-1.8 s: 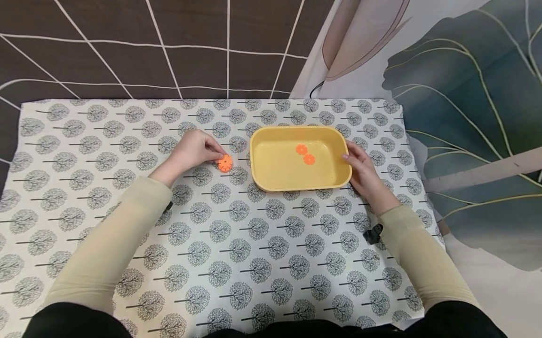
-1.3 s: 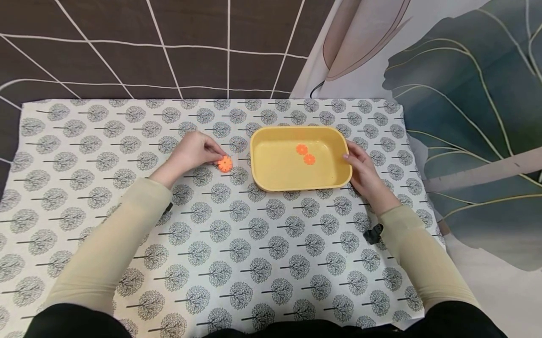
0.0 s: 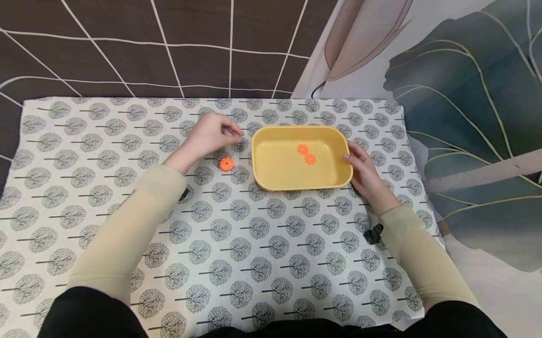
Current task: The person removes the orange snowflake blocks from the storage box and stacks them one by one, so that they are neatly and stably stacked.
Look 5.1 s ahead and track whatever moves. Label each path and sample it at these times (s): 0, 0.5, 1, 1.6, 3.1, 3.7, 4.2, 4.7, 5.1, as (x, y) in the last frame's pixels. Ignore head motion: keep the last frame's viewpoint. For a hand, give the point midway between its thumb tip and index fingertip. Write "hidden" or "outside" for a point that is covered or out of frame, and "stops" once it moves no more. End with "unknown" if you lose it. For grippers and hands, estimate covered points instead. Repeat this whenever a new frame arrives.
left hand: (243, 137) (269, 131) (294, 138) (307, 144) (308, 151) (308, 152) (309, 158) stops

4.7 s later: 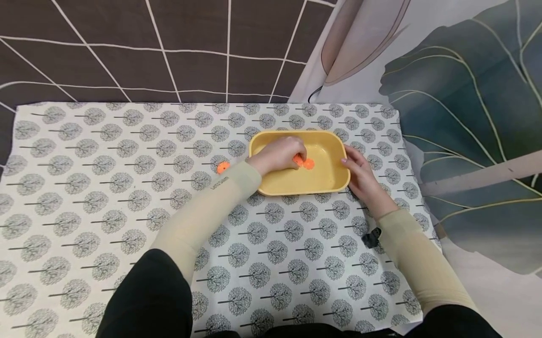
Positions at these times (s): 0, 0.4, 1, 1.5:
orange snowflake block: (298, 161) (297, 161) (292, 156) (271, 152)
left hand: (305, 164) (304, 163) (299, 151) (276, 147)

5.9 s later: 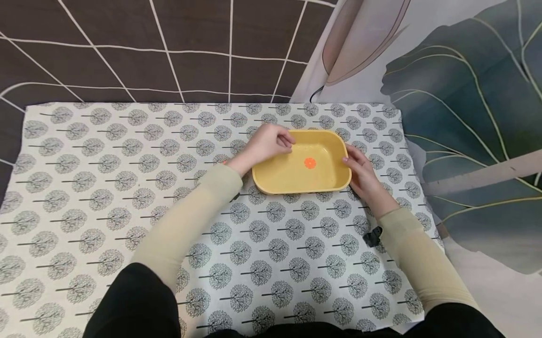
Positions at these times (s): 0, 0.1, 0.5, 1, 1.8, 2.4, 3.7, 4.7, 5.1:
orange snowflake block: (310, 163) (310, 163) (310, 163) (310, 163) (309, 163) (307, 163) (296, 156) (233, 159) (226, 165)
left hand: (296, 146) (300, 147) (311, 153) (318, 161) (317, 165) (315, 165) (301, 152) (233, 154) (226, 159)

